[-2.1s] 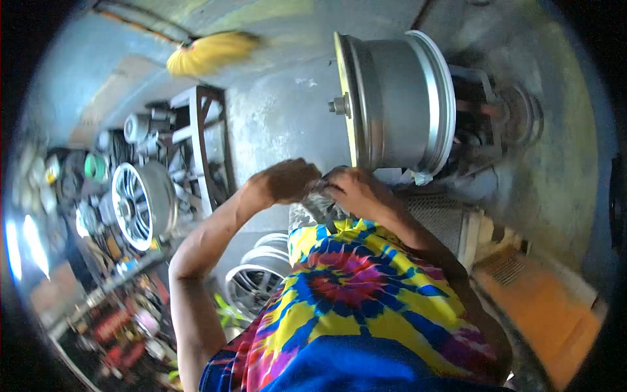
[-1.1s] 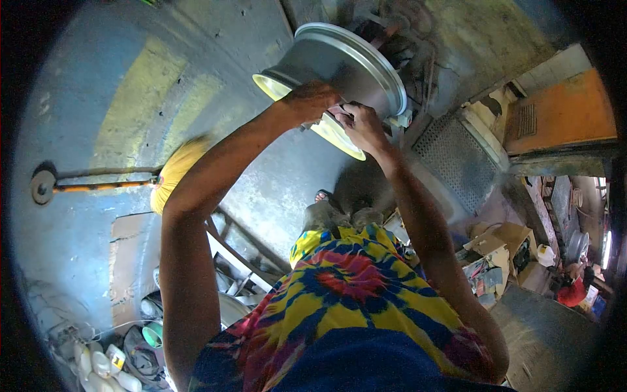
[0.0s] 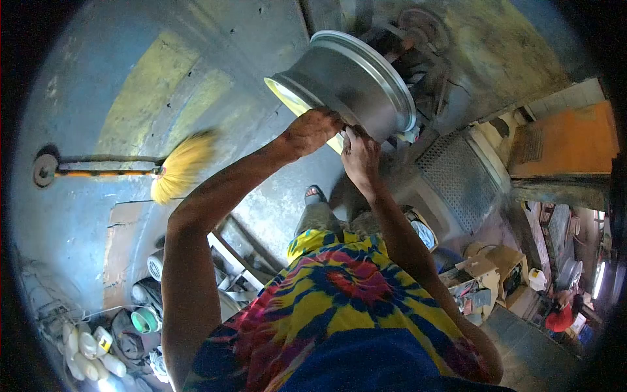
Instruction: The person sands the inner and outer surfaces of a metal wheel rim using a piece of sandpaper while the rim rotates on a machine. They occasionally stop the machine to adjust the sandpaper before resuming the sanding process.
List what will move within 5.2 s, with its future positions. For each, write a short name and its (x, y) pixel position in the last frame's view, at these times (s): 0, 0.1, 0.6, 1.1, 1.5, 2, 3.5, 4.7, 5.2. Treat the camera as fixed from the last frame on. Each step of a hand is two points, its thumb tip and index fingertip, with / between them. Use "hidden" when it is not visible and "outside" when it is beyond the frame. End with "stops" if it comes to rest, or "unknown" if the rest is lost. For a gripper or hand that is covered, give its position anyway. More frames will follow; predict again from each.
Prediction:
dark worn sandpaper piece: (345, 127) (344, 129) (347, 132) (342, 128) (334, 121) (322, 114) (365, 145) (355, 139) (362, 146)
left hand: (328, 134)/(343, 119) (328, 132)/(343, 117) (335, 133)/(346, 123) (327, 139)/(336, 124) (320, 137)/(329, 122) (312, 131)/(318, 113) (354, 147)/(355, 142) (340, 146)/(348, 134) (349, 150)/(357, 140)
right hand: (346, 138)/(347, 132) (345, 139)/(347, 130) (349, 139)/(352, 139) (348, 142)/(346, 136) (344, 135)/(338, 129) (336, 126)/(329, 121) (359, 148)/(363, 146) (356, 146)/(355, 143) (361, 150)/(364, 150)

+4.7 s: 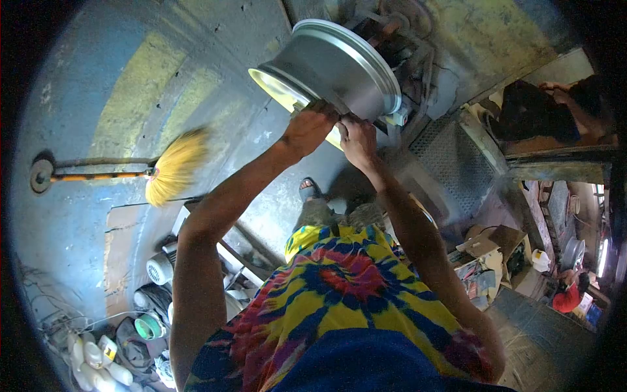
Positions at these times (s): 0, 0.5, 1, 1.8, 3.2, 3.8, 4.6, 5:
dark worn sandpaper piece: (339, 118) (348, 125) (344, 117) (346, 119) (311, 95) (276, 79) (279, 83) (289, 88)
right hand: (341, 125)/(340, 122) (347, 129)/(350, 129) (344, 123)/(346, 124) (345, 126)/(348, 127) (316, 101)/(319, 101) (283, 86)/(283, 82) (291, 91)/(288, 84) (301, 99)/(297, 92)

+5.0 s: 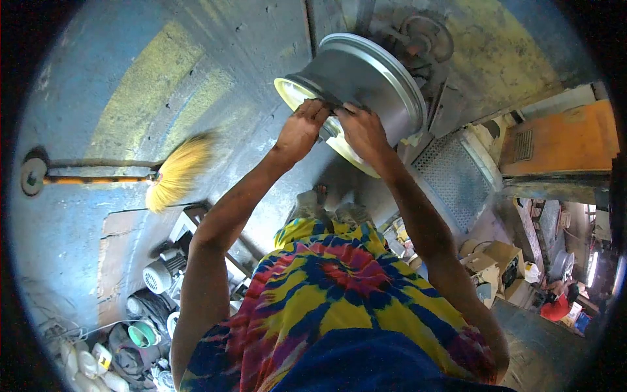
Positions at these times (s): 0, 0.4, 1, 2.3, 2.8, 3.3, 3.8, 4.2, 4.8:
dark worn sandpaper piece: (332, 109) (373, 142) (336, 108) (381, 145) (382, 140) (377, 142) (368, 133) (325, 89) (302, 74)
left hand: (317, 126)/(328, 109) (358, 151)/(372, 138) (318, 120)/(333, 108) (370, 146)/(378, 136) (378, 145)/(380, 135) (364, 136)/(377, 129) (356, 143)/(368, 127) (322, 94)/(324, 88) (301, 73)/(301, 74)
right hand: (344, 122)/(339, 113) (374, 153)/(372, 143) (345, 122)/(344, 114) (382, 152)/(383, 147) (379, 145)/(378, 144) (375, 149)/(378, 143) (367, 140)/(371, 136) (329, 98)/(335, 101) (299, 80)/(309, 81)

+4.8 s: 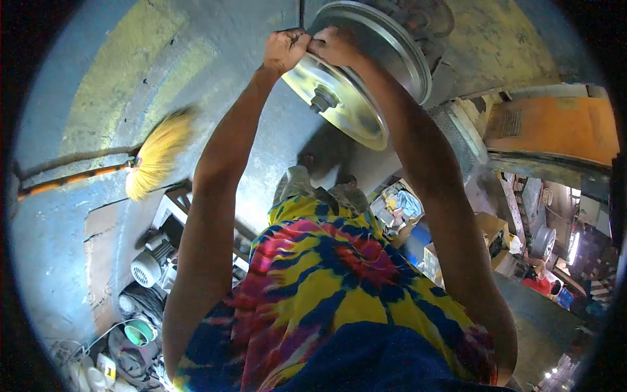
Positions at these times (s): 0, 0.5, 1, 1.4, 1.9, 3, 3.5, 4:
dark worn sandpaper piece: (309, 39) (311, 41) (312, 44) (336, 63) (362, 92) (392, 119) (414, 166) (413, 189)
left hand: (307, 38)/(305, 40) (304, 36)/(304, 40) (308, 41)/(307, 42) (336, 66)/(330, 63) (358, 103)/(356, 91) (383, 126)/(389, 118) (353, 109)/(358, 101) (405, 211)/(404, 199)
right hand: (306, 46)/(315, 47) (307, 47)/(314, 45) (312, 50)/(320, 48) (342, 70)/(344, 70) (369, 98)/(365, 92) (394, 125)/(392, 123) (417, 178)/(416, 174) (418, 196)/(416, 193)

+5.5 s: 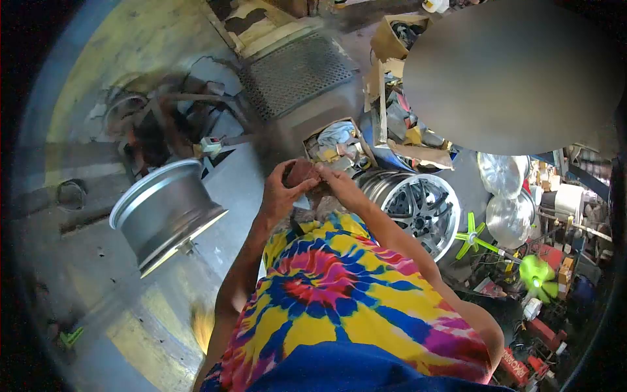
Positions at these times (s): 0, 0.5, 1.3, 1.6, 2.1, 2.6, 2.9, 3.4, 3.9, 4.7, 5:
dark worn sandpaper piece: (302, 173) (287, 172) (252, 180) (247, 192) (232, 199) (217, 222) (183, 245) (179, 260) hidden hidden hidden
reddish sandpaper piece: hidden (378, 128) (280, 185) (269, 195) (262, 180) (225, 195) (184, 215) (174, 234) (131, 218) (129, 191) (127, 193)
left hand: (313, 182)/(301, 166) (283, 163)/(293, 165) (256, 178)/(242, 171) (238, 192)/(230, 189) (235, 206)/(225, 198) (217, 229)/(208, 218) (197, 247)/(172, 237) (182, 258)/(178, 252) (170, 265)/(170, 257) (257, 279)/(262, 278) (259, 279)/(265, 279)
right hand: (322, 165)/(310, 176) (392, 131)/(384, 131) (282, 182)/(268, 173) (267, 189)/(254, 183) (257, 192)/(251, 187) (228, 207)/(223, 199) (191, 229)/(191, 225) (179, 245)/(179, 236) (133, 223)/(131, 216) (132, 196)/(130, 191) (130, 197)/(130, 191)

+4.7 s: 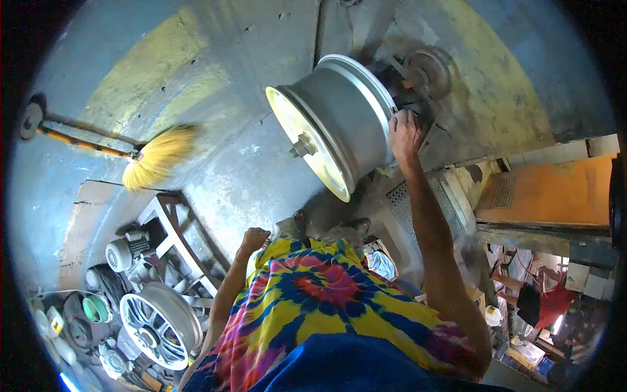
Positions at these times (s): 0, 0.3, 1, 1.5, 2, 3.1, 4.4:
right hand: (394, 116)/(400, 116) (394, 113)/(401, 117) (392, 119)/(397, 116) (389, 119)/(394, 113) (393, 121)/(397, 117) (394, 118)/(399, 116) (387, 105)/(396, 107)

